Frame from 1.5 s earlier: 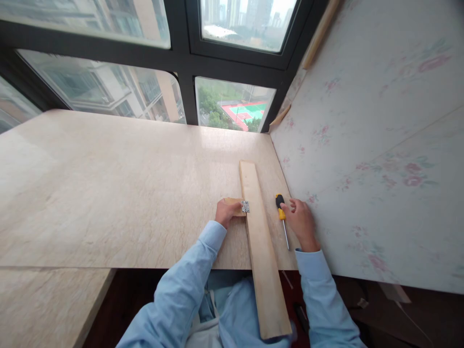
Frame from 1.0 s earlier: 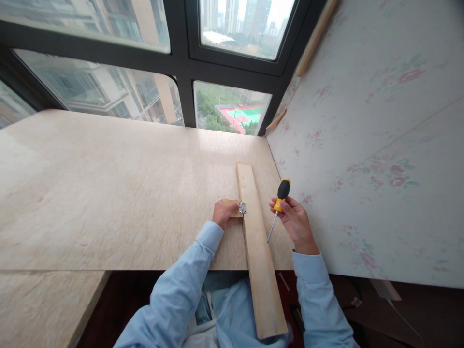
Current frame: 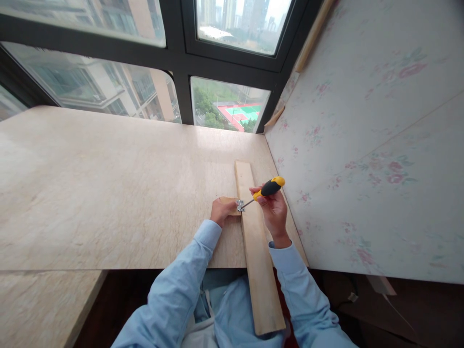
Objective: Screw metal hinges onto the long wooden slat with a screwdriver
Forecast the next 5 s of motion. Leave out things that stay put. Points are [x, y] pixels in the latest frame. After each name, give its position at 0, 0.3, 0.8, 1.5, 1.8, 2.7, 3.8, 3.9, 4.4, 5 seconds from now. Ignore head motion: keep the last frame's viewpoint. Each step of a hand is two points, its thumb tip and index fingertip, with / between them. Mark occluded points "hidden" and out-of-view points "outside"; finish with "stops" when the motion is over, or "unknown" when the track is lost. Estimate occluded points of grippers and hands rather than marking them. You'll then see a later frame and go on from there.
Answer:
right hand: [259, 197]/[262, 190] [253, 199]/[266, 193] [260, 198]/[259, 187] [250, 197]/[262, 186] [257, 197]/[258, 184] [256, 200]/[265, 178] [250, 200]/[274, 176] [253, 201]/[274, 175] [257, 199]/[271, 176] [255, 199]/[267, 177]

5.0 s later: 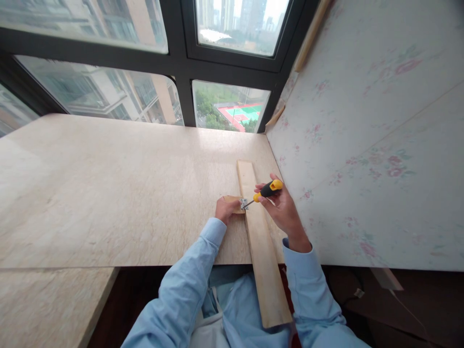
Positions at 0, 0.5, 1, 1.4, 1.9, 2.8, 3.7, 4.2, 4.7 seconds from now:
right hand: [259, 196]/[269, 175] [258, 195]/[271, 173] [256, 195]/[273, 172] [261, 196]/[272, 172] [259, 196]/[272, 175] [256, 204]/[265, 192] [263, 205]/[272, 193] [262, 198]/[279, 194] [261, 203]/[271, 187]

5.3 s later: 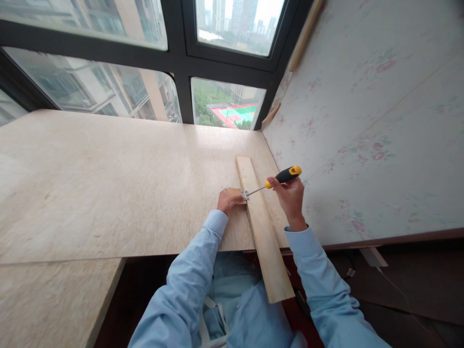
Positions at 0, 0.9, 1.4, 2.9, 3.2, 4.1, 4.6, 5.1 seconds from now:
yellow and black screwdriver: [274, 181] [289, 192] [282, 196] stops
small wooden block with metal hinge: [236, 196] [236, 196] hidden [255, 194] [236, 199] [236, 199] [236, 199] [243, 192]
right hand: [269, 178]/[277, 179] [280, 180]/[286, 188] [275, 191]/[281, 191] [278, 213]/[280, 200] [264, 210]/[266, 197] [261, 214]/[259, 202] [252, 233]/[265, 208] [259, 221]/[273, 201]

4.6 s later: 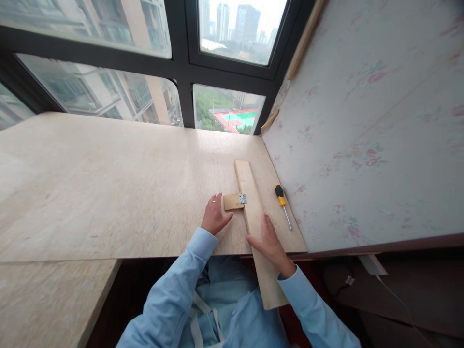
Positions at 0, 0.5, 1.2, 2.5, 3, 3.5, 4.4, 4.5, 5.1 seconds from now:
long wooden slat: [257, 230] [262, 222] [271, 211] stops
small wooden block with metal hinge: [233, 202] [240, 195] [250, 184] stops
left hand: [231, 213]/[224, 194] [238, 205]/[235, 185] [246, 194]/[245, 175] [246, 195]/[244, 180] [246, 194]/[243, 179] [225, 188]/[224, 183] [182, 198]/[184, 202] stops
right hand: [249, 237]/[262, 213] [256, 226]/[270, 205] [264, 214]/[273, 197] [262, 214]/[274, 199] [267, 220]/[275, 206] [223, 213]/[223, 217] [213, 203]/[213, 211] stops

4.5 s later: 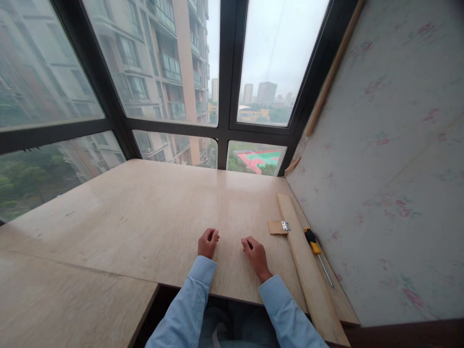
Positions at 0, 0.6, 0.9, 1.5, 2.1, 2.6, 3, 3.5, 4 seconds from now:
long wooden slat: [303, 256] [303, 256] [303, 256] [303, 259] [302, 259] [296, 257] [257, 262] [234, 260] [233, 260]
small wooden block with metal hinge: [277, 227] [277, 227] [277, 227] [277, 227] [278, 226] [270, 222] [231, 230] [209, 229] [206, 229]
left hand: [217, 231]/[217, 235] [216, 230]/[216, 233] [222, 231]/[222, 235] [225, 229]/[224, 233] [224, 229]/[223, 232] [224, 229]/[224, 231] [227, 228]/[229, 228] [213, 228]/[212, 224] [210, 228]/[210, 223]
right hand: [243, 239]/[242, 248] [242, 241]/[241, 247] [245, 248]/[243, 248] [292, 242]/[297, 233] [291, 240]/[299, 228] [283, 236]/[295, 224] [246, 243]/[256, 226] [223, 241]/[233, 225] [220, 242]/[231, 226]

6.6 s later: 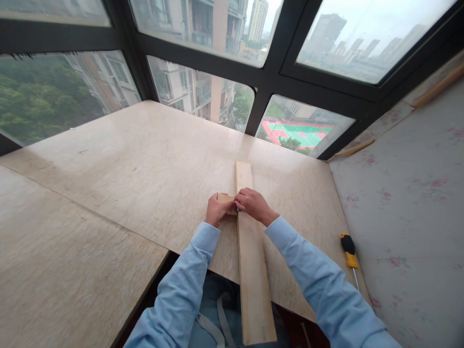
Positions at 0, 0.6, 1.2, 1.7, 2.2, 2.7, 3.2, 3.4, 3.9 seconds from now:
yellow and black screwdriver: [352, 261] [352, 261] [352, 261] [352, 261] [351, 260] [347, 245] [291, 195] [263, 187] [256, 186]
right hand: [235, 201]/[238, 203] [236, 202]/[236, 201] [236, 202]/[238, 204] [277, 220]/[273, 218] [344, 261]/[350, 258] [347, 244]/[338, 241] [281, 200]/[288, 193] [256, 191]/[262, 185] [249, 191]/[255, 184]

